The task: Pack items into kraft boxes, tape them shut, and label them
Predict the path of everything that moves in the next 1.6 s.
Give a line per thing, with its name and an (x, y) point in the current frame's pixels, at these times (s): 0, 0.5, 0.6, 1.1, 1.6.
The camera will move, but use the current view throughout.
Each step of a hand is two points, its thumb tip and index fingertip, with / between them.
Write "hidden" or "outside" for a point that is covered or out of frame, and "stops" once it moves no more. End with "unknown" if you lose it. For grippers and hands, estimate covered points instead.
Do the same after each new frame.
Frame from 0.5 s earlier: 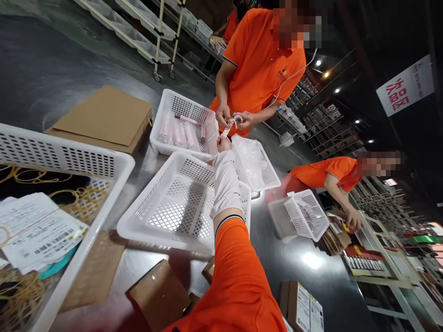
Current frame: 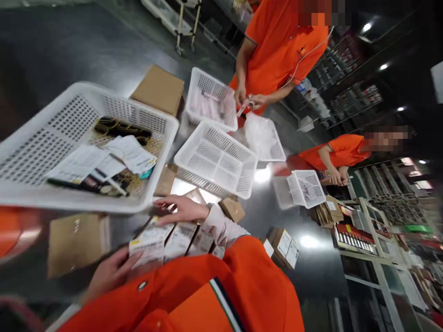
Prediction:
strip of shipping labels: (147, 249) (90, 296) (80, 293) (80, 283) (88, 273)
left hand: (152, 240)/(145, 245) (86, 281)/(82, 292) (75, 283)/(71, 287) (83, 267)/(74, 276) (92, 273)/(95, 265)
right hand: (157, 221)/(152, 209) (73, 280)/(82, 270) (61, 278)/(69, 270) (66, 253)/(73, 250) (79, 215)/(83, 210)

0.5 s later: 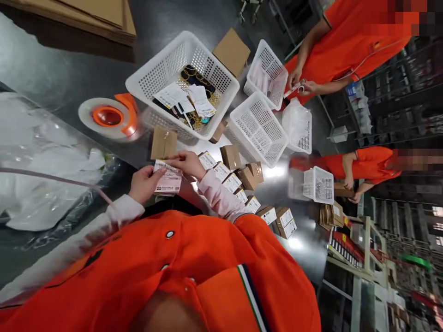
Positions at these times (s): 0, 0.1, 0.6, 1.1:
strip of shipping labels: (167, 178) (162, 174) (160, 170) (161, 169)
left hand: (168, 168)/(162, 174) (160, 167)/(157, 169) (165, 161)/(158, 165) (168, 167)/(165, 166)
right hand: (163, 163)/(166, 161) (157, 159)/(159, 158) (157, 149)/(159, 149) (163, 130)/(163, 129)

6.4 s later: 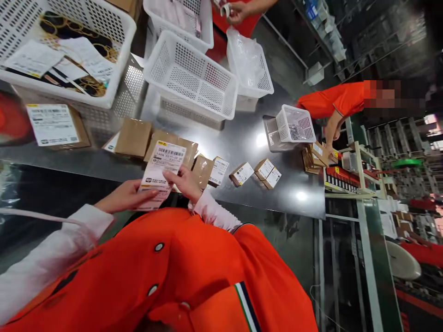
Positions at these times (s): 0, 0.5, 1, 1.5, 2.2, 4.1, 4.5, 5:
strip of shipping labels: (161, 172) (143, 177) (133, 165) (135, 161) (106, 170) hidden (136, 187) (163, 199)
left hand: (162, 191)/(158, 186) (142, 166)/(139, 172) (135, 157)/(134, 160) (135, 157)/(134, 160) (111, 184)/(113, 182) unknown
right hand: (154, 172)/(157, 170) (142, 164)/(144, 165) (138, 122)/(145, 123) (143, 121)/(147, 122) unknown

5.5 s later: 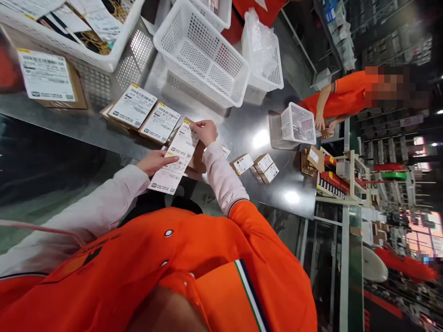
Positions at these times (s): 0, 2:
strip of shipping labels: (173, 163) (186, 166)
right hand: (188, 126)/(191, 129) (187, 161)/(186, 158)

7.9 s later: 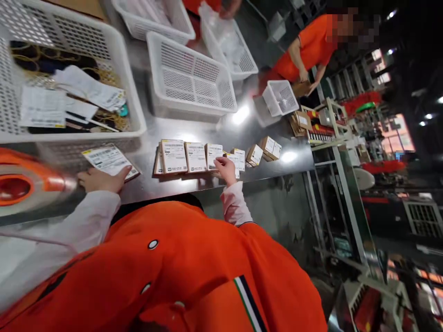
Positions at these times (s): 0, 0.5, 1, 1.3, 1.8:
labeled kraft box: (239, 159) (239, 159) (239, 159) (239, 151) (254, 141)
labeled kraft box: (254, 155) (254, 155) (252, 154) (272, 154) (277, 154)
right hand: (215, 161)/(214, 160) (246, 165)/(246, 164) (245, 157)/(256, 150) (267, 157)/(277, 153) (275, 153)/(276, 154)

